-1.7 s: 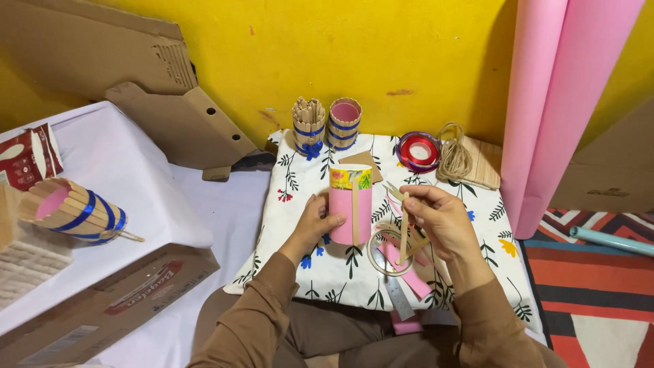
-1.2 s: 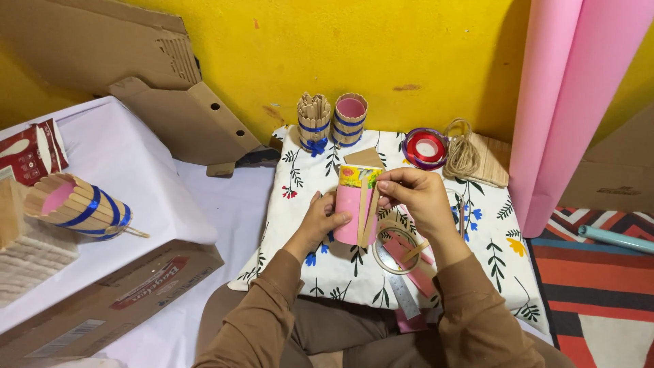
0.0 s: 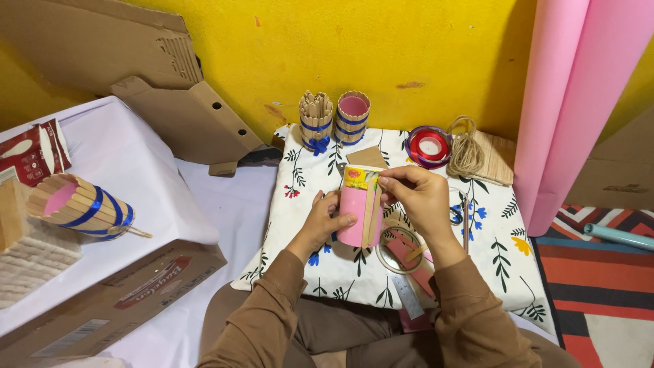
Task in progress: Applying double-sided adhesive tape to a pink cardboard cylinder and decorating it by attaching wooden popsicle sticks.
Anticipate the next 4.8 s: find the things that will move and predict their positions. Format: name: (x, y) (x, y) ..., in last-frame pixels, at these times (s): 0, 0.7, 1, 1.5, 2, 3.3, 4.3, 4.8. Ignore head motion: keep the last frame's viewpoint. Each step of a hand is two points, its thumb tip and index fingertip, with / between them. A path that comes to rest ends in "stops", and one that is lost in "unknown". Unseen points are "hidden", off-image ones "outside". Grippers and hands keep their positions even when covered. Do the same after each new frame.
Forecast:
pink cardboard cylinder: (361, 208) (361, 208) (362, 208) (362, 209) (356, 204) (344, 191) stops
wooden popsicle stick: (374, 215) (374, 215) (375, 215) (375, 217) (366, 211) (353, 198) stops
wooden popsicle stick: hidden hidden hidden hidden hidden (329, 104) (354, 199) (356, 201)
left hand: (359, 218)/(356, 207) (360, 219)/(357, 208) (360, 220)/(357, 208) (361, 221)/(355, 210) (352, 216)/(354, 204) (335, 203)/(339, 183) (332, 196)/(350, 183) (332, 202)/(345, 190)
right hand: (382, 179)/(382, 173) (378, 184)/(378, 178) (379, 185)/(381, 179) (380, 186)/(382, 181) (361, 203)/(387, 161) (335, 97)/(336, 93) (360, 166)/(359, 155) (359, 170)/(358, 161)

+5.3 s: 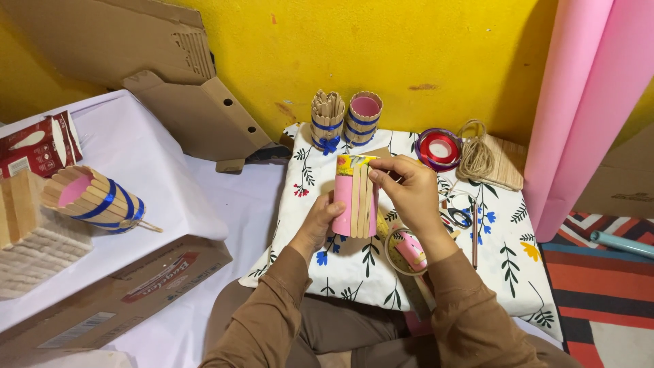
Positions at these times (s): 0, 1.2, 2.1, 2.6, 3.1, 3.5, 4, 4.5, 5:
wooden popsicle stick: (368, 204) (371, 205) (368, 197) (371, 198) (370, 201) (369, 203) (368, 205) (366, 201) (356, 198)
wooden popsicle stick: hidden hidden hidden hidden hidden hidden hidden (341, 104) (381, 104)
left hand: (345, 206)/(356, 194) (347, 206)/(356, 197) (344, 202)/(351, 190) (347, 203)/(351, 192) (345, 205)/(353, 195) (343, 206)/(353, 196) (342, 207)/(352, 195) (338, 202)/(349, 192) (330, 200)/(346, 191)
right hand: (371, 174)/(371, 163) (372, 176)/(375, 167) (356, 219)/(372, 204) (358, 220)/(371, 206) (358, 209)/(366, 174) (368, 206)/(370, 171) (355, 114)/(354, 109) (346, 100)/(345, 93) (411, 80)/(412, 78)

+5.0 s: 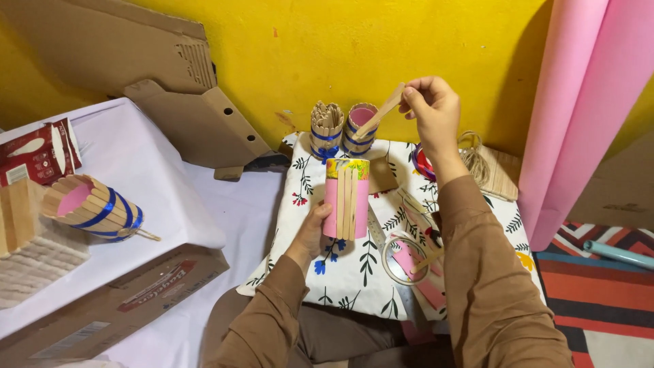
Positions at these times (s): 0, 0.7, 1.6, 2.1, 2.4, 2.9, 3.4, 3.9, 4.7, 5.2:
wooden popsicle stick: (347, 204) (346, 206) (331, 205) (326, 202) (340, 204) (352, 208) (354, 210) stops
wooden popsicle stick: (354, 204) (352, 207) (337, 205) (333, 202) (347, 205) (359, 207) stops
wooden popsicle stick: (379, 112) (376, 232) (370, 231) (363, 226) (396, 218) (366, 210) stops
wooden popsicle stick: hidden hidden (411, 259) (397, 297) (397, 299) (381, 303) stops
left hand: (328, 207)/(343, 197) (327, 205)/(350, 199) (313, 208)/(340, 193) (309, 208)/(336, 190) (320, 210)/(339, 196) (333, 212)/(348, 194) (336, 214)/(350, 197) stops
right hand: (408, 90)/(409, 88) (373, 195)/(370, 192) (377, 209)/(371, 206) (370, 244)/(362, 241) (387, 239)/(384, 239) (375, 243)/(376, 237) (376, 241)/(377, 236) (376, 238)/(378, 232) stops

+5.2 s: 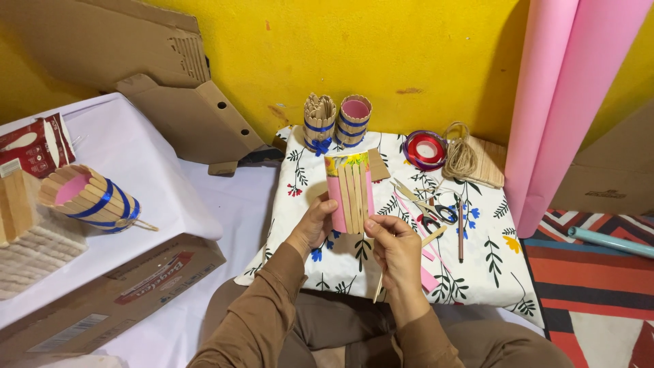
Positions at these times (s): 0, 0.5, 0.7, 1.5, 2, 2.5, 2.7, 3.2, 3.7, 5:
wooden popsicle stick: (353, 199) (355, 201) (357, 202) (361, 200) (359, 203) (364, 207) (362, 206) hidden hidden hidden
left hand: (335, 203)/(347, 188) (337, 207)/(348, 188) (340, 207)/(350, 188) (344, 204)/(352, 189) (341, 204)/(351, 192) (348, 208)/(355, 195) (347, 206)/(354, 194) (345, 209)/(350, 187) (351, 213)/(355, 191) (350, 212)/(353, 195)
right hand: (369, 221)/(373, 217) (357, 204)/(373, 186) (356, 205)/(372, 188) (362, 205)/(369, 193) (374, 203)/(370, 198) (369, 195)/(375, 192) (373, 193)/(371, 192) (362, 193)/(367, 188) (360, 193)/(369, 188) (352, 195)/(368, 186)

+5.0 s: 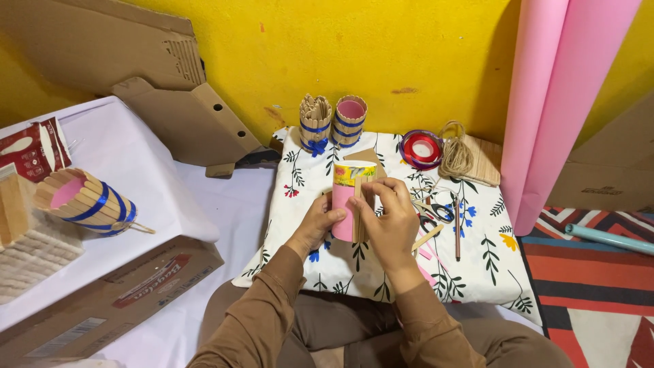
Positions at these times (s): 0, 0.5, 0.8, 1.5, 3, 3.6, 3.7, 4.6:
pink cardboard cylinder: (354, 201) (352, 200) (337, 188) (351, 210) (354, 215) (359, 217) (355, 214) (361, 219)
wooden popsicle stick: hidden (360, 205) (335, 192) (341, 212) (343, 217) (349, 219) (346, 217) (350, 221)
wooden popsicle stick: hidden hidden (343, 191) (347, 213) (349, 218) (357, 220) (352, 218) (358, 222)
wooden popsicle stick: hidden hidden (349, 190) (353, 214) (356, 220) (363, 222) (359, 219) (365, 224)
left hand: (347, 213)/(350, 195) (342, 210)/(348, 197) (319, 198)/(335, 187) (323, 212)/(351, 201) (326, 216)/(353, 211) (337, 217)/(362, 209) (338, 209)/(370, 203) (337, 217)/(361, 213)
right hand: (349, 195)/(364, 187) (354, 196)/(363, 182) (381, 222)/(383, 212) (349, 262)/(403, 171) (385, 187)/(384, 177) (388, 190)/(386, 181) (389, 187)/(384, 180) (384, 190)/(386, 188)

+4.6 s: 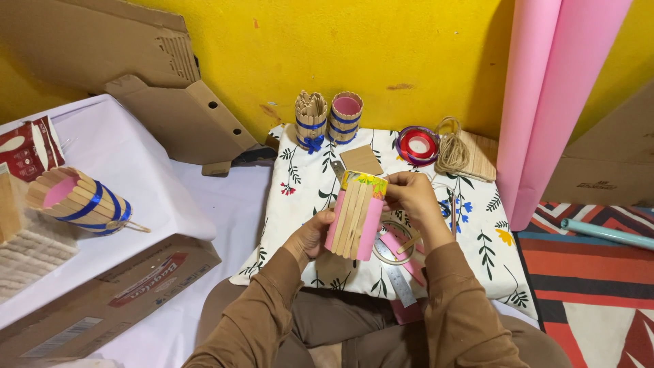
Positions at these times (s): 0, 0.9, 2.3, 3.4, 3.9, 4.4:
wooden popsicle stick: hidden hidden (402, 231) (363, 217) stops
right hand: (379, 186)/(381, 185) (374, 207)/(374, 199) (389, 198)/(383, 198) (371, 185)/(371, 180) stops

